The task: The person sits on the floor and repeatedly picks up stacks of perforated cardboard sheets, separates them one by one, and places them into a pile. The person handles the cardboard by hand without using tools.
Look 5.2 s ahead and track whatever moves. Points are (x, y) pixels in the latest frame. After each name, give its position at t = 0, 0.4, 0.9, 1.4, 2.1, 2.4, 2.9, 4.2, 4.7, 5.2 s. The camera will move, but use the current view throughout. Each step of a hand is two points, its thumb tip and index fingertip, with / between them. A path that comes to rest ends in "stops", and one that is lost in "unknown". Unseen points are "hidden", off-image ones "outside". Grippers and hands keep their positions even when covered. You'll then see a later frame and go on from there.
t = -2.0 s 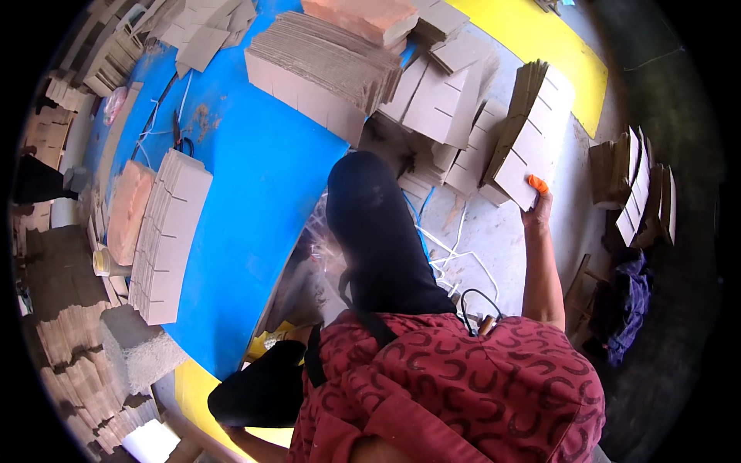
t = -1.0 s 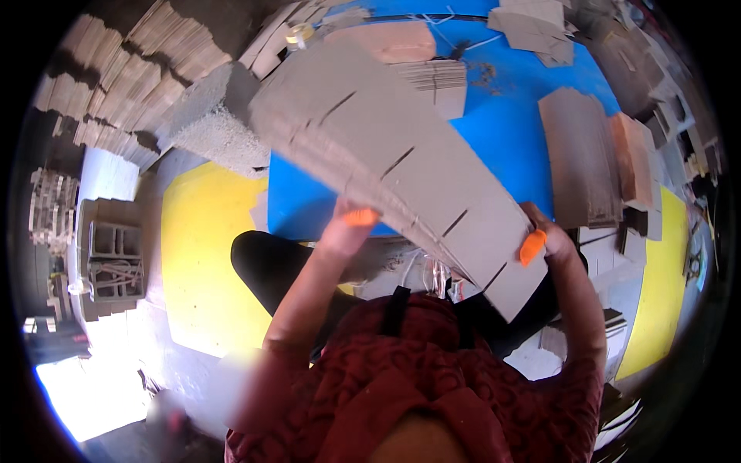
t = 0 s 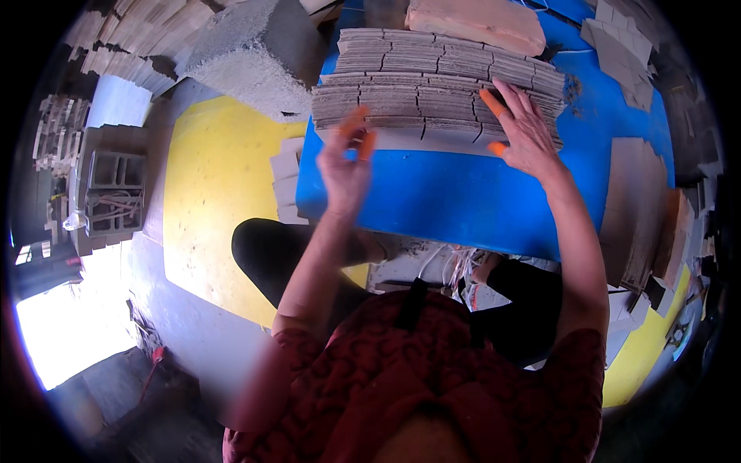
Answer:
stack of slotted cardboard strips: (431, 113) (446, 112) (451, 116) (461, 122) stops
short slotted cardboard strip: hidden hidden hidden (622, 198) (550, 191) (452, 233) (428, 201) (422, 212) (418, 212) (423, 209)
long slotted cardboard strip: hidden hidden hidden (445, 136) (453, 139) (448, 181) (525, 230) (533, 238) (530, 234) (522, 234)
long slotted cardboard strip: hidden hidden hidden hidden hidden hidden hidden (470, 134) (463, 151) (466, 159)
left hand: (371, 137)/(364, 114) (308, 88)/(325, 77) (311, 79)/(329, 76) (416, 154)/(418, 143) (364, 123)/(369, 109) (416, 183)/(409, 173) (448, 235)/(455, 220) (358, 112)/(361, 100) (377, 153)/(368, 145) (375, 165)/(369, 158)
right hand: (500, 138)/(491, 92) (573, 122)/(562, 121) (570, 124)/(564, 123) (625, 217)/(642, 201) (574, 198)/(580, 164) (504, 196)/(527, 158) (473, 189)/(486, 152) (484, 219)/(488, 189) (478, 227)/(464, 185) (462, 224)/(438, 181)

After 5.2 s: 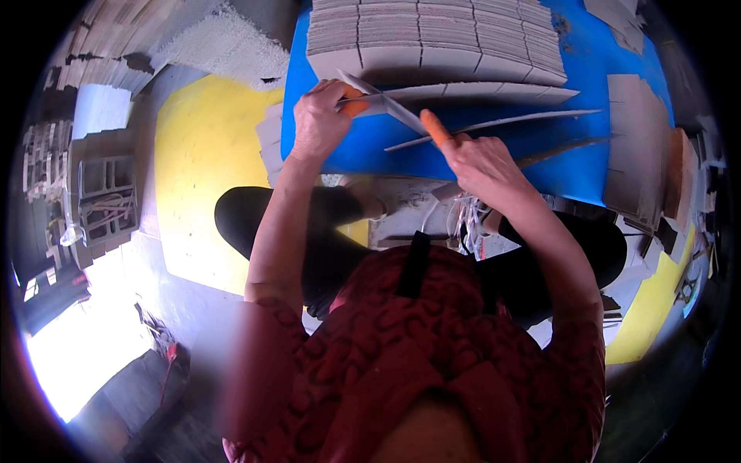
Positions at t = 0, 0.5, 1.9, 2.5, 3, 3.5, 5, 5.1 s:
short slotted cardboard strip: (415, 122) (377, 131) (399, 137) (410, 136) (404, 129) (404, 129) (375, 143) (377, 143)
long slotted cardboard strip: (527, 161) (473, 153) (490, 158) (494, 160) (498, 161) (498, 161) (467, 170) (469, 169)
long slotted cardboard strip: (492, 123) (443, 110) (458, 114) (455, 115) (386, 116) (427, 127) stops
long slotted cardboard strip: (457, 93) (415, 85) (410, 77) (410, 77) (410, 77) (408, 77) (399, 93) (399, 93)
short slotted cardboard strip: hidden (630, 141) (600, 143) (576, 125) (552, 112) (533, 111) (520, 134) (520, 134)
short slotted cardboard strip: hidden hidden hidden hidden hidden (630, 150) (653, 138) (601, 131)
left hand: (362, 105)/(354, 99) (281, 95)/(283, 82) (471, 158)/(474, 151) (480, 162)/(484, 141) (489, 164)/(491, 124) (443, 104)/(442, 81) (426, 169)/(428, 159) (426, 168)/(428, 159)
right hand: (461, 158)/(430, 113) (536, 137)/(539, 111) (626, 161)/(631, 128) (593, 140)/(600, 106) (566, 133)/(571, 103) (558, 148)/(559, 110) (671, 183)/(680, 162) (637, 179)/(643, 153)

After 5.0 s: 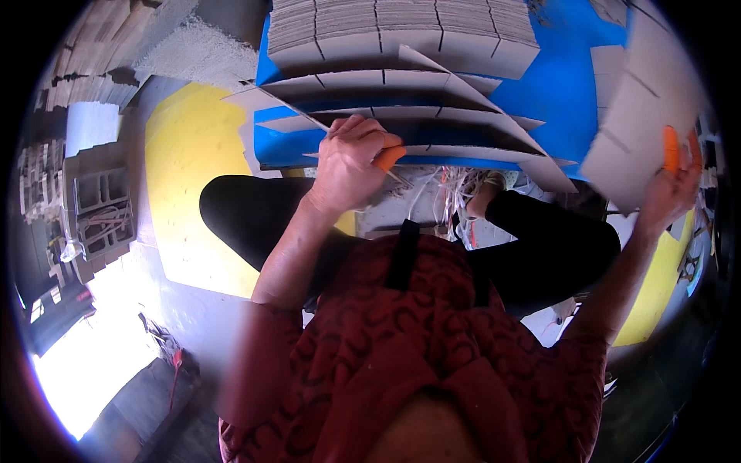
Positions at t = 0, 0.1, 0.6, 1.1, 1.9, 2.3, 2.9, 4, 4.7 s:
short slotted cardboard strip: (324, 127) (326, 128) (324, 128) (321, 126) (310, 120) (323, 119) (325, 118) (328, 119) (262, 68)
long slotted cardboard strip: (370, 81) (370, 81) (370, 81) (370, 81) (364, 81) (374, 82) (346, 85) (371, 84) hidden
short slotted cardboard strip: (492, 110) (492, 110) hidden hidden (487, 108) (481, 86) (503, 103) (501, 102) hidden
short slotted cardboard strip: (643, 110) (583, 102) (457, 75) (443, 82) (432, 107) (443, 102) hidden (435, 90) hidden
short slotted cardboard strip: hidden hidden (612, 116) (612, 116) (621, 118) (561, 81) (398, 77) (379, 104) hidden
left hand: (396, 153)/(396, 142) (396, 152)/(397, 142) (398, 155)/(397, 147) (398, 159)/(399, 148) (371, 175)/(376, 146) (383, 160)/(395, 147) (387, 164)/(403, 151) (390, 171)/(407, 151) (217, 120)/(201, 107)
right hand: (665, 156)/(672, 131) (625, 150)/(630, 120) (515, 115)/(507, 79) (513, 125)/(490, 85) (641, 135)/(649, 119) (606, 146)/(613, 110) (496, 143)/(468, 85) (465, 130)/(442, 98) (627, 121)/(636, 98)

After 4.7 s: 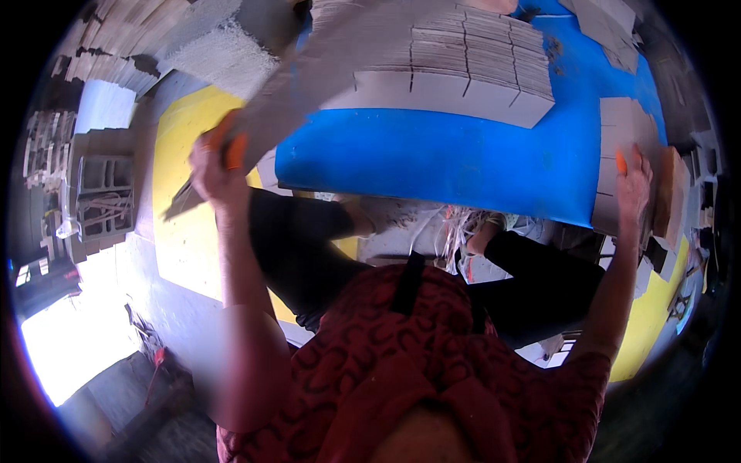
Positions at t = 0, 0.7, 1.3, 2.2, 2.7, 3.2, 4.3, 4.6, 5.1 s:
short slotted cardboard strip: (295, 93) (267, 171) (284, 175) (283, 177) (293, 177) (280, 152) hidden hidden hidden
short slotted cardboard strip: (617, 162) (632, 160) (643, 164) (640, 155) (639, 158) (622, 122) (440, 80) (425, 95) (417, 103)
long slotted cardboard strip: hidden hidden hidden hidden hidden (444, 107) (422, 118) (445, 139) (518, 158)
left hand: (244, 136)/(231, 121) (256, 234)/(258, 235) (286, 227)/(285, 231) (274, 217)/(268, 218) (289, 217)/(283, 216) (266, 188)/(258, 182) (377, 120)/(374, 107) (408, 145)/(405, 134) (344, 74)/(346, 61)
right hand: (624, 168)/(634, 146) (647, 179)/(656, 180) (650, 190)/(661, 193) (651, 182)/(660, 177) (649, 188)/(659, 189) (633, 162)/(642, 158) (478, 125)/(486, 71) (459, 119)/(468, 74) (462, 138)/(462, 89)

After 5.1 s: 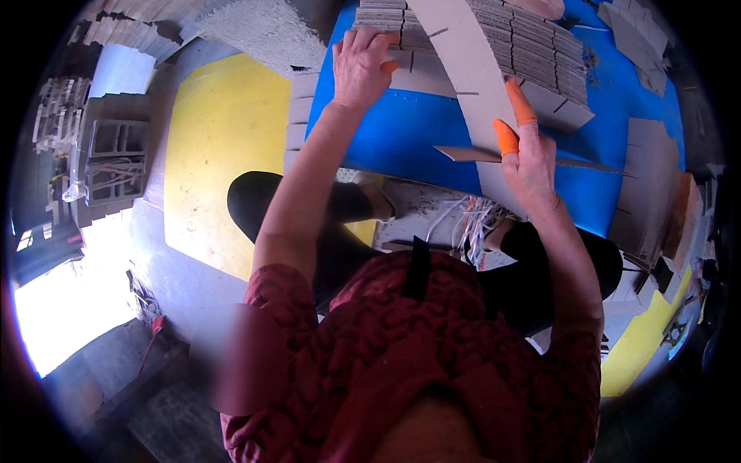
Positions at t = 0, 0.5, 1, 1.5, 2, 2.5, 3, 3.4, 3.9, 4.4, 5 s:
short slotted cardboard strip: (480, 93) (464, 105) (475, 102) (476, 117) (448, 128) (397, 131) (397, 131) (389, 132) (383, 130) (365, 121) (365, 121)
long slotted cardboard strip: (550, 161) (546, 166) (553, 172) (559, 174) (548, 170) (472, 162) (488, 163) (500, 173) (506, 184) (485, 181) (485, 181)
long slotted cardboard strip: (446, 76) (502, 107) (511, 127) (516, 139) (513, 142) (451, 121) (474, 122) (481, 140) (482, 143) (423, 128) (450, 133)
long slotted cardboard strip: hidden hidden (438, 78) (495, 88) (487, 109) (432, 95) stops
short slotted cardboard strip: hidden hidden hidden hidden hidden (644, 172) (638, 189) (645, 193) (597, 169) (576, 152) (549, 145)
left hand: (393, 52)/(398, 41) (411, 102)/(403, 91) (413, 81)/(409, 66) (401, 78)/(397, 68) (402, 106)/(395, 94) (308, 88)/(312, 70) (490, 173)/(501, 154) (496, 178)/(503, 167) (502, 185)/(513, 171) (507, 177)/(518, 153) (462, 118)/(474, 109)
right hand: (507, 134)/(516, 86) (496, 141)/(493, 96) (503, 153)/(506, 115) (512, 165)/(510, 125) (486, 160)/(474, 119) (604, 153)/(612, 133) (654, 190)/(659, 188) (664, 199)/(675, 177) (605, 185)/(618, 158) (584, 180)/(596, 141) (567, 178)/(566, 138)

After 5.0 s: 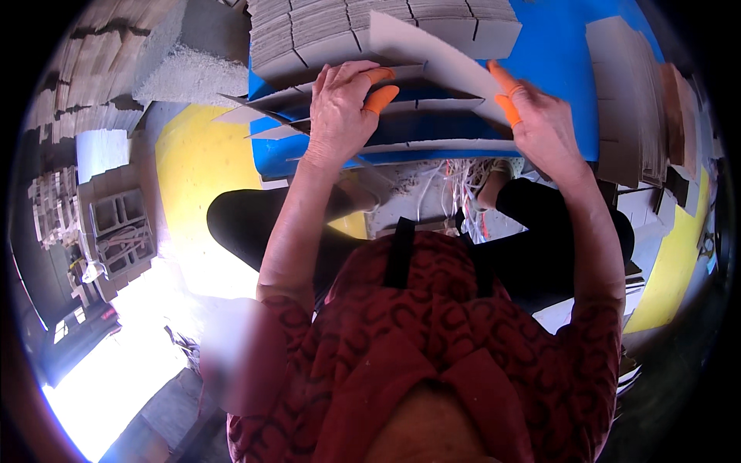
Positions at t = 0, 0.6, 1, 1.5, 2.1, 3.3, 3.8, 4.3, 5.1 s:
short slotted cardboard strip: (289, 125) (289, 125) (297, 131) (309, 134) (307, 130) (309, 124) (321, 124) (324, 127) (310, 123)
long slotted cardboard strip: (434, 145) (434, 145) (431, 142) (429, 140) (433, 141) (430, 143) (431, 143) (429, 151) (425, 131)
long slotted cardboard strip: (347, 79) (367, 77) (346, 80) (346, 80) (346, 80) (345, 84) (342, 84) (326, 93) hidden
short slotted cardboard strip: (469, 79) (468, 94) (468, 94) hidden hidden (463, 83) (466, 82) (469, 81) hidden
short slotted cardboard strip: (614, 98) (614, 98) (650, 78) (425, 71) (368, 67) (395, 96) hidden hidden hidden
short slotted cardboard strip: hidden hidden hidden (605, 97) (605, 97) (622, 56) (398, 68) (356, 85) (388, 121)
left hand: (376, 90)/(385, 76) (359, 95)/(366, 75) (369, 146)/(364, 125) (383, 150)/(381, 139) (386, 149)/(382, 139) (357, 156)/(366, 140) (367, 158)/(379, 142) (368, 166)/(380, 148) (381, 130)/(388, 97)
right hand: (519, 108)/(493, 63) (533, 75)/(525, 51) (676, 114)/(677, 94) (508, 95)/(504, 59) (485, 100)/(445, 55) (657, 120)/(661, 86) (467, 103)/(458, 65) (443, 115)/(394, 71) (454, 128)/(450, 104)

